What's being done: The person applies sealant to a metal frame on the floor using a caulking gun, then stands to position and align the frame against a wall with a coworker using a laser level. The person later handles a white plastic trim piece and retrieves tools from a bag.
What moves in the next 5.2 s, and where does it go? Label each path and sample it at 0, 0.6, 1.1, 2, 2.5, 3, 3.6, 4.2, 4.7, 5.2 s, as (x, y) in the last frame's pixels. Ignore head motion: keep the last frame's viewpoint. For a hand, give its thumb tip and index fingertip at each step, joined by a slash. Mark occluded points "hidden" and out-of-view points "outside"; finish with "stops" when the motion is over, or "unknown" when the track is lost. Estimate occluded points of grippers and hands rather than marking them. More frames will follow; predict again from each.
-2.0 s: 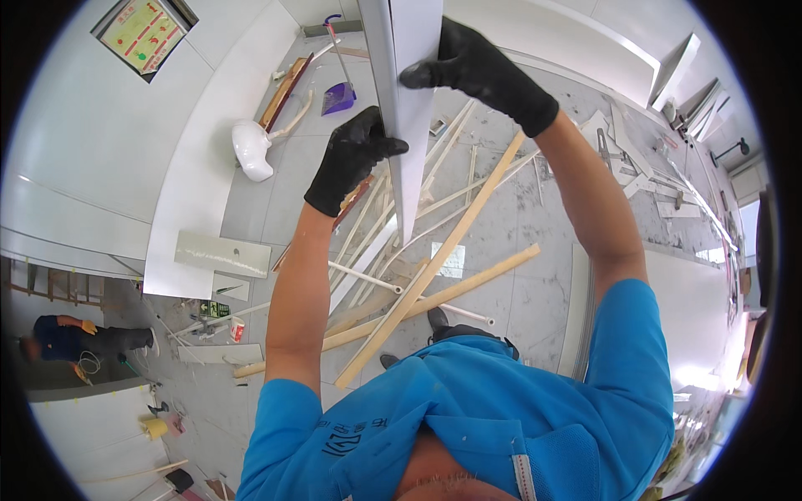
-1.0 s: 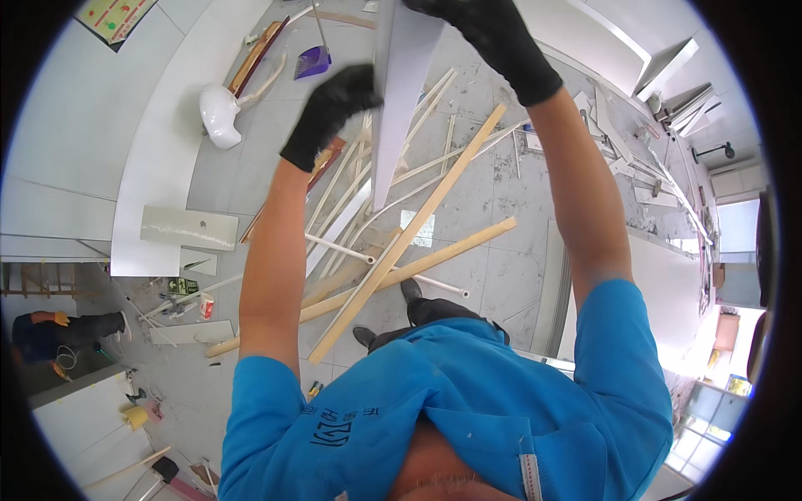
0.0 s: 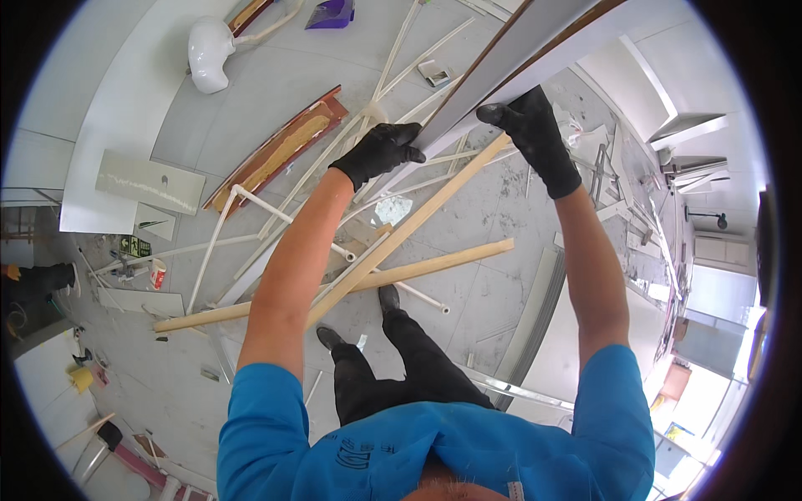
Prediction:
long white plastic trim strip: (482, 110) (448, 101) (469, 220) (408, 302) (232, 387) outside outside (246, 492) (269, 475) outside
long white plastic trim strip: (474, 88) (432, 88) (459, 192) (405, 300) (229, 391) outside outside (244, 491) (266, 474) outside
left hand: (421, 157)/(416, 137) (415, 138)/(401, 111) (395, 239)/(359, 173) (146, 370)/(135, 362) (124, 492)/(113, 473) (157, 498)/(140, 469) (195, 490)/(178, 469) (196, 473)/(177, 460) (227, 486)/(188, 463) outside/(202, 496)
right hand: (471, 109)/(492, 61) (454, 74)/(481, 49) (696, 173)/(684, 142) (481, 254)/(456, 240) (457, 222)/(451, 223) outside/(162, 497) outside/(196, 490) (215, 496)/(196, 472) (269, 465)/(255, 443) (267, 496)/(256, 466)

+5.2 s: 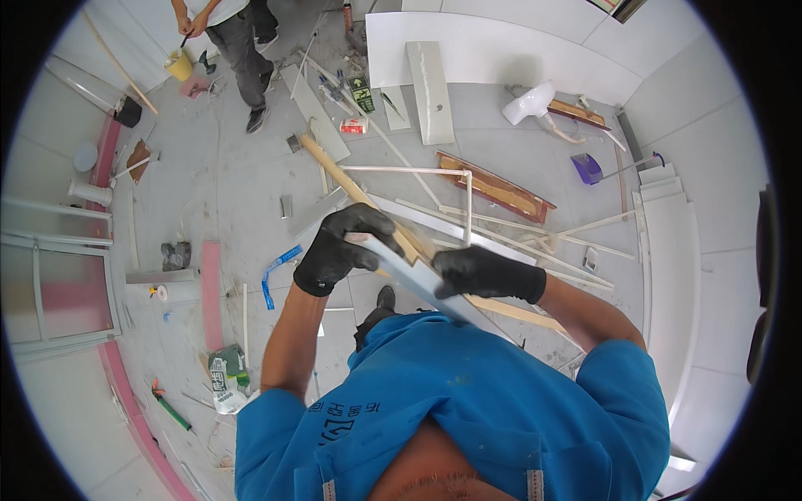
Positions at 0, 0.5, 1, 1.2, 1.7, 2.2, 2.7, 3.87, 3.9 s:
long white plastic trim strip: (451, 304) (452, 314) (436, 292) (459, 285) (446, 250) (433, 271) (482, 310) (449, 357) (456, 359)
long white plastic trim strip: (445, 303) (443, 312) (430, 292) (451, 284) (447, 248) (429, 269) (505, 307) (646, 335) (647, 336)
left hand: (378, 264)/(381, 232) (403, 307)/(409, 282) (423, 271)/(416, 247) (418, 242)/(410, 226) (399, 196)/(394, 190) (384, 214)/(378, 208) (309, 164)/(311, 154) (594, 266)/(596, 253) (598, 253)/(600, 241)
right hand: (437, 299)/(439, 279) (441, 322)/(435, 291) (441, 264)/(441, 261) (438, 230)/(436, 231) (414, 195)/(408, 183) (402, 216)/(396, 208) (506, 355)/(498, 339) (473, 376)/(461, 355) (472, 375)/(460, 354)

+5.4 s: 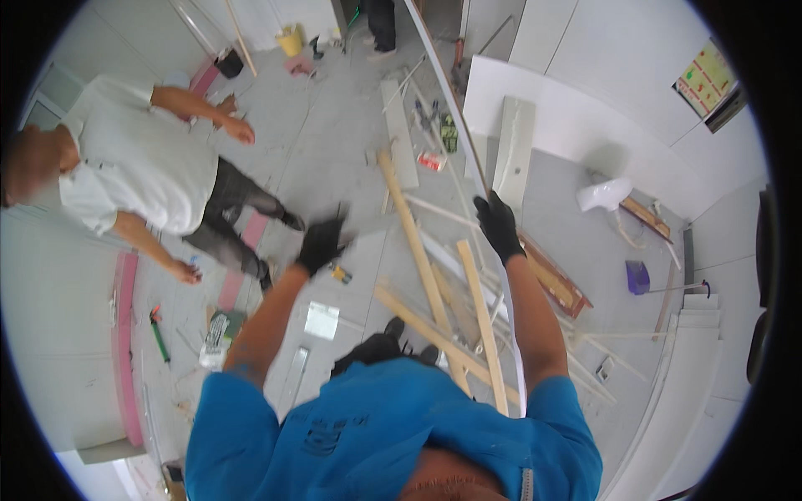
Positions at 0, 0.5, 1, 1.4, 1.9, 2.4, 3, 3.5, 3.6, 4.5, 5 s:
long white plastic trim strip: (486, 200) (445, 87) (416, 45) (379, 17) (404, 34) (370, 36) (370, 36) hidden hidden hidden hidden
left hand: (341, 230)/(332, 206) (299, 409)/(304, 413) (337, 422)/(342, 424) (298, 385)/(305, 388) (298, 315)/(305, 321) (288, 252)/(296, 257) (256, 233)/(262, 234) (234, 228)/(240, 228) (234, 207)/(240, 207) (194, 185)/(199, 185) (198, 175)/(202, 174)
right hand: (474, 204)/(479, 205) (428, 57)/(436, 65) (408, 27)/(418, 33) (394, 26)/(399, 28) (418, 58)/(424, 56) (353, 110)/(356, 114) (311, 93)/(317, 96) (273, 87)/(278, 89) (242, 87)/(246, 89) (159, 153)/(162, 151) (147, 192)/(148, 191)

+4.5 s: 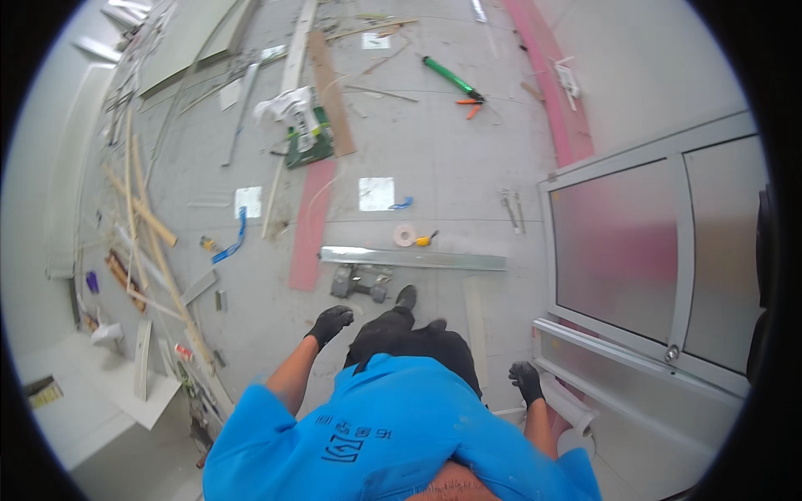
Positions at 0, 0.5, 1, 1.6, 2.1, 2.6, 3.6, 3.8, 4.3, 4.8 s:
left hand: (349, 315)/(351, 316) (362, 332)/(366, 336) (366, 332)/(370, 332) (343, 339)/(347, 343) (336, 312)/(335, 314) (381, 199)/(379, 198) (364, 39)/(363, 42) (390, 28)/(391, 24) (394, 1)/(394, 3) outside
right hand: (515, 365)/(512, 369) (527, 289)/(527, 291) (527, 288)/(527, 282) (514, 278)/(514, 277) (510, 231)/(511, 229) (515, 130)/(515, 124) (513, 64)/(513, 65) (505, 8)/(503, 13) outside outside

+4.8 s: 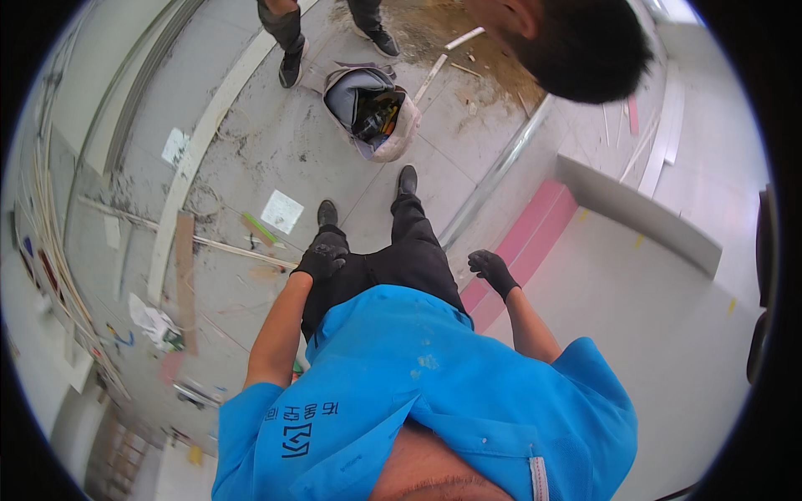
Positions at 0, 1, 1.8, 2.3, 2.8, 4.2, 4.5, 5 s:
clear plastic bottle with green cap: hidden hidden hidden hidden (375, 111) (347, 123) stops
left hand: (344, 264)/(343, 255) (356, 170)/(357, 158) (391, 118)/(387, 105) (390, 121)/(384, 116) (382, 119)/(376, 113) (356, 128)/(350, 114) stops
right hand: (473, 258)/(469, 259) (380, 118)/(382, 117) (466, 103)/(457, 98) (450, 139)/(451, 134) (405, 112)/(398, 111) (387, 129)/(384, 130) (382, 130)/(381, 130) (375, 133)/(369, 134)

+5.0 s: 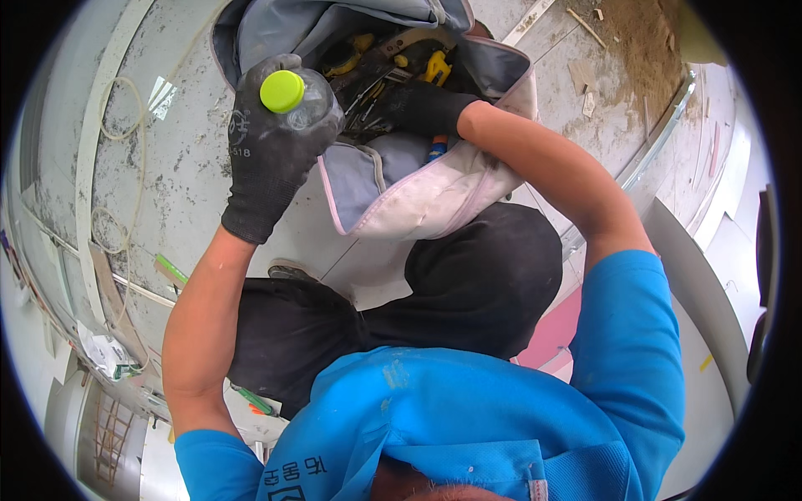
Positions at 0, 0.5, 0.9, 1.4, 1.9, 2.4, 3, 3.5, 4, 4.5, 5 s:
pale pink and grey tool bag: (388, 110) (388, 110) (388, 110) (388, 110) (388, 110) (388, 110) (388, 110) (389, 127) (392, 123) stops
clear plastic bottle with green cap: (298, 100) (303, 98) (307, 103) (288, 106) (211, 187) (237, 221) (229, 220) stops
bunch of metal wrenches and bits: (365, 100) (365, 100) (365, 100) (365, 100) (365, 100) (365, 100) (381, 106) (384, 104) (377, 103) (377, 104) (479, 83)
left hand: (328, 122)/(310, 80) (330, 116)/(313, 72) (334, 122)/(299, 68) (313, 124)/(284, 67) (199, 187)/(181, 165) (239, 262)/(230, 222) (173, 214)/(175, 162) (350, 184)/(350, 181) (346, 180)/(349, 174) (360, 169)/(362, 167) (381, 104)/(383, 90)
right hand: (391, 115)/(377, 113) (417, 105)/(403, 102) (422, 99)/(410, 96) (408, 106)/(396, 103) (412, 141)/(396, 140) (412, 122)/(402, 119) (395, 117)/(391, 114) (388, 116)/(381, 106) (388, 116)/(387, 110) (399, 97)/(390, 87) (452, 70)/(451, 61)

